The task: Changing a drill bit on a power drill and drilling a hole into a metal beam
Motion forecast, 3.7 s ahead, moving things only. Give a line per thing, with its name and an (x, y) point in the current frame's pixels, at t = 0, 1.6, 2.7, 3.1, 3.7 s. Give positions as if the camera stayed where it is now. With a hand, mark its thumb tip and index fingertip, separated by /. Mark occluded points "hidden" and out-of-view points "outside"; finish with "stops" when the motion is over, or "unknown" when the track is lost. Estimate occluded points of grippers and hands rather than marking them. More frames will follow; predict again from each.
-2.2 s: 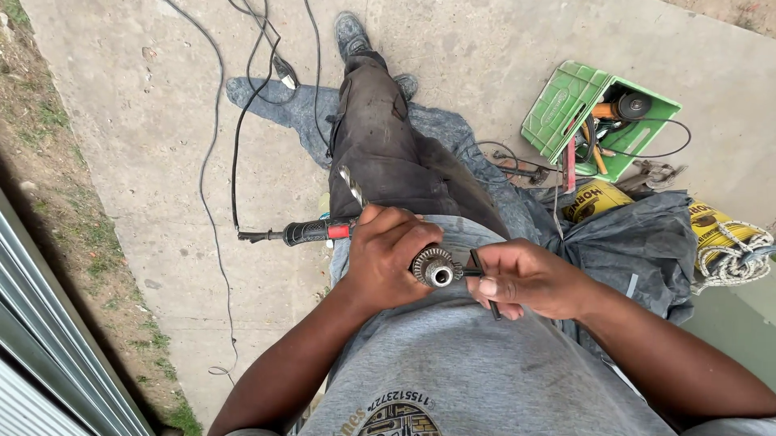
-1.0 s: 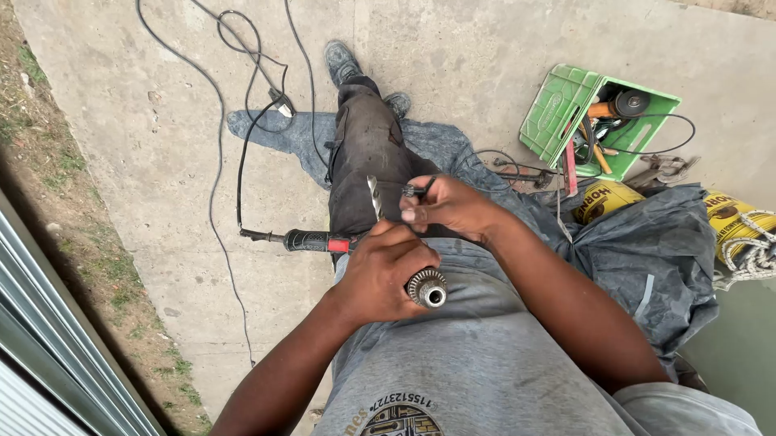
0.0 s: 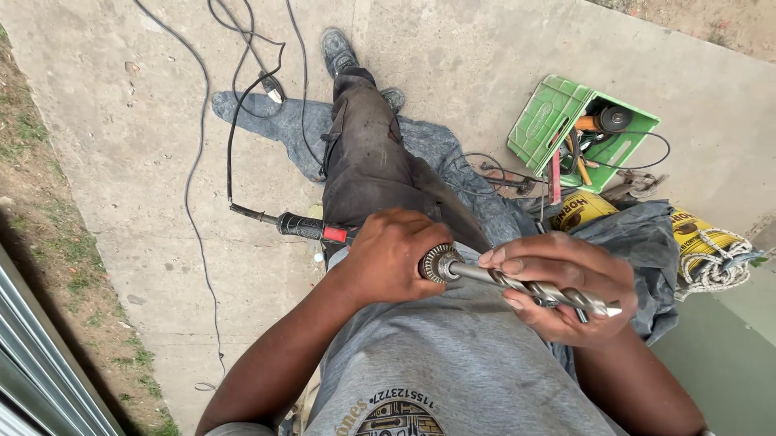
black and red corded power drill: (394, 248) (406, 207) (412, 233) (421, 230) (425, 224)
large silver twist drill bit: (533, 289) (446, 113) (424, 119) (442, 118) (480, 116)
metal T-handle chuck key: hidden (469, 186) (476, 233) (481, 227) (488, 203)
left hand: (447, 278)/(446, 247) (425, 160)/(439, 160) (450, 174)/(457, 166) (457, 174)/(467, 172) (467, 175)/(483, 167)
right hand: (502, 296)/(511, 273) (454, 195)/(450, 188) (467, 219)/(483, 218) (474, 208)/(488, 213) (484, 186)/(491, 182)

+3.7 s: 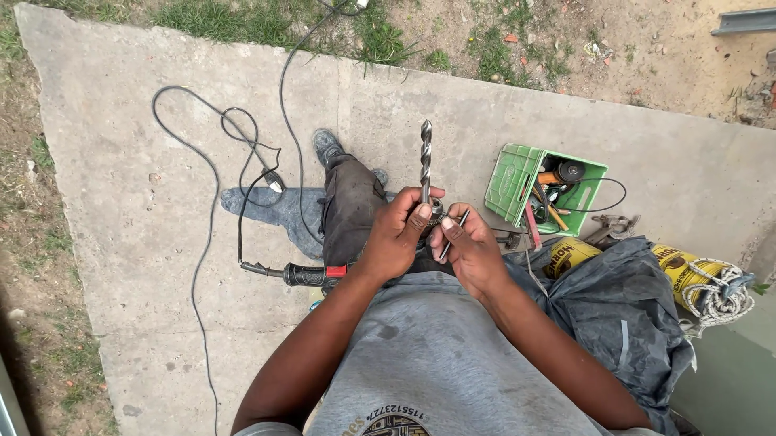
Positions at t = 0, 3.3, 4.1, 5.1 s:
black and red corded power drill: (400, 248) hidden (379, 267) (355, 267)
large silver twist drill bit: (426, 163) hidden (379, 242) (393, 172)
metal T-handle chuck key: (451, 233) hidden (441, 275) hidden

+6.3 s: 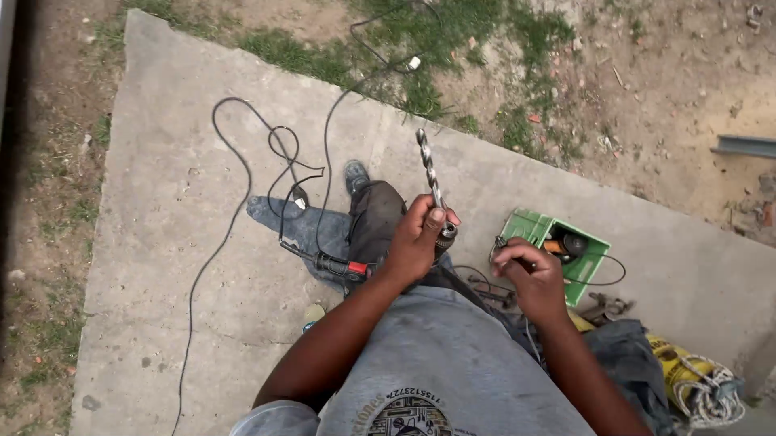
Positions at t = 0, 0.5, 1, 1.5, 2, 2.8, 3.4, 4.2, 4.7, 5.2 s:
black and red corded power drill: (406, 257) (412, 264) (411, 260) (411, 261) (417, 264) (414, 268) (414, 270) (418, 266) (424, 264) (433, 271)
large silver twist drill bit: (429, 170) (460, 199) (470, 222) (456, 205) (449, 209) (463, 223) (461, 221) (464, 214) (474, 216) (490, 259)
metal T-handle chuck key: (506, 247) (480, 188) (464, 209) (489, 227) (454, 252) (461, 266) (459, 268) (463, 258) (469, 247) (478, 283)
left hand: (437, 207)/(449, 213) (448, 226)/(459, 226) (458, 255)/(443, 224) (445, 227)/(445, 215) (436, 227)/(446, 223) (445, 241)/(451, 237) (441, 240)/(451, 239) (444, 232)/(451, 230) (454, 233)/(457, 230) (471, 268)/(473, 262)
right hand: (499, 256)/(495, 259) (458, 223)/(464, 202) (453, 233)/(453, 224) (487, 239)/(487, 214) (458, 251)/(452, 255) (440, 290)/(462, 258) (451, 277)/(461, 262) (450, 274)/(466, 243) (464, 254)/(477, 229) (476, 244)/(471, 295)

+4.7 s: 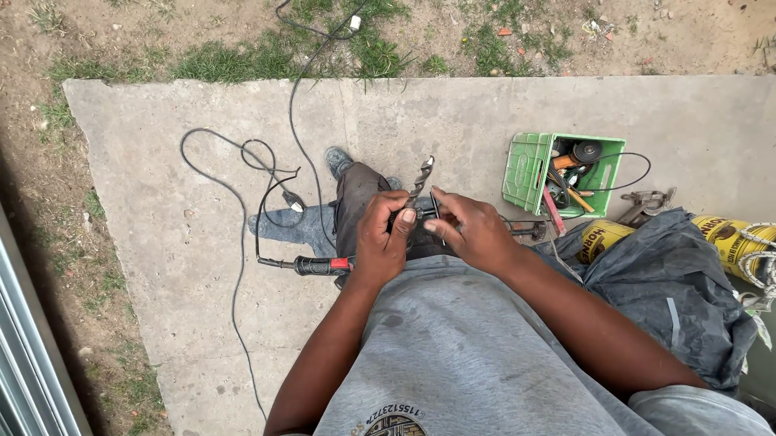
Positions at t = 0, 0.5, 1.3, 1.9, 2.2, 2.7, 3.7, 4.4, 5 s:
black and red corded power drill: (383, 248) (393, 253) (400, 243) (400, 245) (400, 246) (405, 237) (390, 251) (392, 254) (383, 250)
large silver twist drill bit: (420, 182) (449, 221) (447, 210) (439, 215) (451, 209) (455, 184) (443, 173) (447, 192) (434, 171)
metal T-handle chuck key: (433, 212) (452, 246) (457, 239) (448, 234) (455, 221) (453, 214) hidden hidden hidden
left hand: (403, 206)/(408, 202) (431, 238)/(433, 230) (434, 235)/(432, 215) (430, 231)/(427, 221) (443, 238)/(432, 218) (445, 220)/(437, 202) (425, 245)/(428, 193) (424, 257)/(425, 209) (424, 235)/(401, 204)
right hand: (430, 220)/(435, 190) (437, 207)/(449, 259) (447, 219)/(444, 210) (465, 205)/(450, 240) (459, 193)/(443, 205) (455, 175)/(458, 205) (418, 239)/(452, 221) (421, 253)/(462, 252) (411, 233)/(450, 237)

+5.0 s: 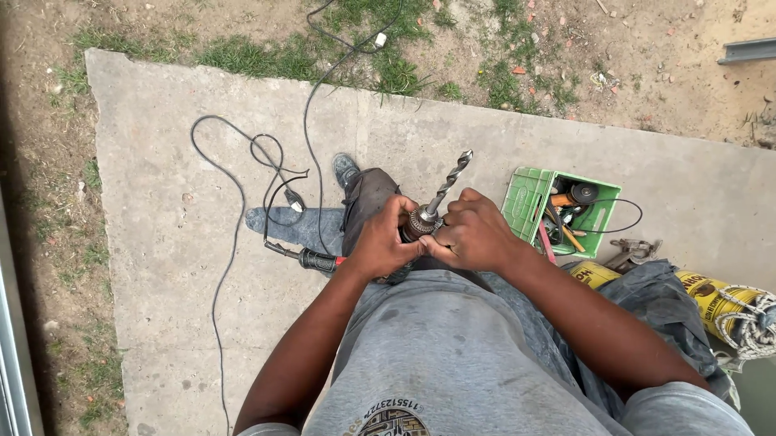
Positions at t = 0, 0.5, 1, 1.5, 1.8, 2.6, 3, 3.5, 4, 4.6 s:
black and red corded power drill: (390, 252) (395, 251) (402, 252) (407, 250) (403, 251) (398, 256) (392, 252) (370, 239) (355, 256) (364, 274)
large silver twist drill bit: (450, 182) (436, 168) (446, 175) (463, 188) (461, 214) (455, 224) (452, 203) (430, 172) (316, 115) (384, 145)
metal T-handle chuck key: hidden (456, 226) hidden hidden hidden hidden hidden (425, 218) (412, 200) (404, 233)
left hand: (433, 242)/(414, 210) (416, 231)/(420, 201) (414, 224)/(424, 199) (432, 236)/(441, 208) (427, 256)/(437, 226) (420, 261)/(431, 230) (422, 259)/(427, 219) (410, 234)/(395, 205) (363, 235)/(367, 184) (358, 256)/(391, 211)
right hand: (423, 237)/(459, 246) (436, 252)/(468, 259) (432, 238)/(466, 244) (433, 247)/(468, 242) (430, 267)/(464, 268) (428, 277)/(463, 279) (422, 268)/(460, 265) (411, 239)/(446, 243) (394, 234)/(448, 229) (400, 273)/(450, 250)

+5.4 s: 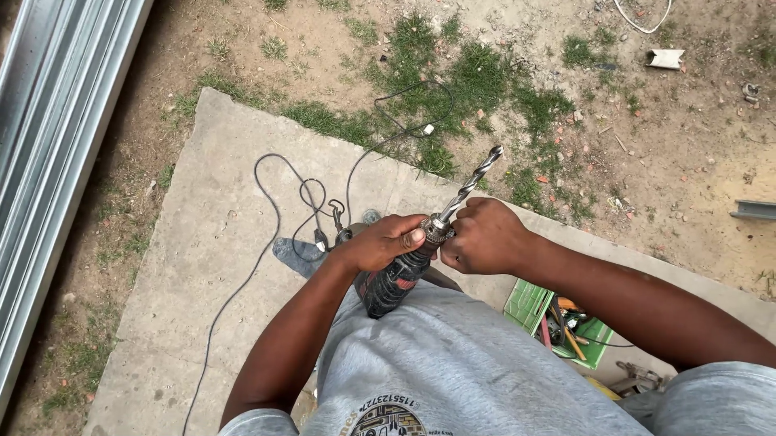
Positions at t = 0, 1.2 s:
large silver twist drill bit: (470, 184) (464, 213)
metal T-handle chuck key: (450, 234) (432, 267)
left hand: (420, 228)/(439, 225) (425, 240)/(418, 253)
right hand: (442, 249)/(469, 252) (436, 270)/(463, 267)

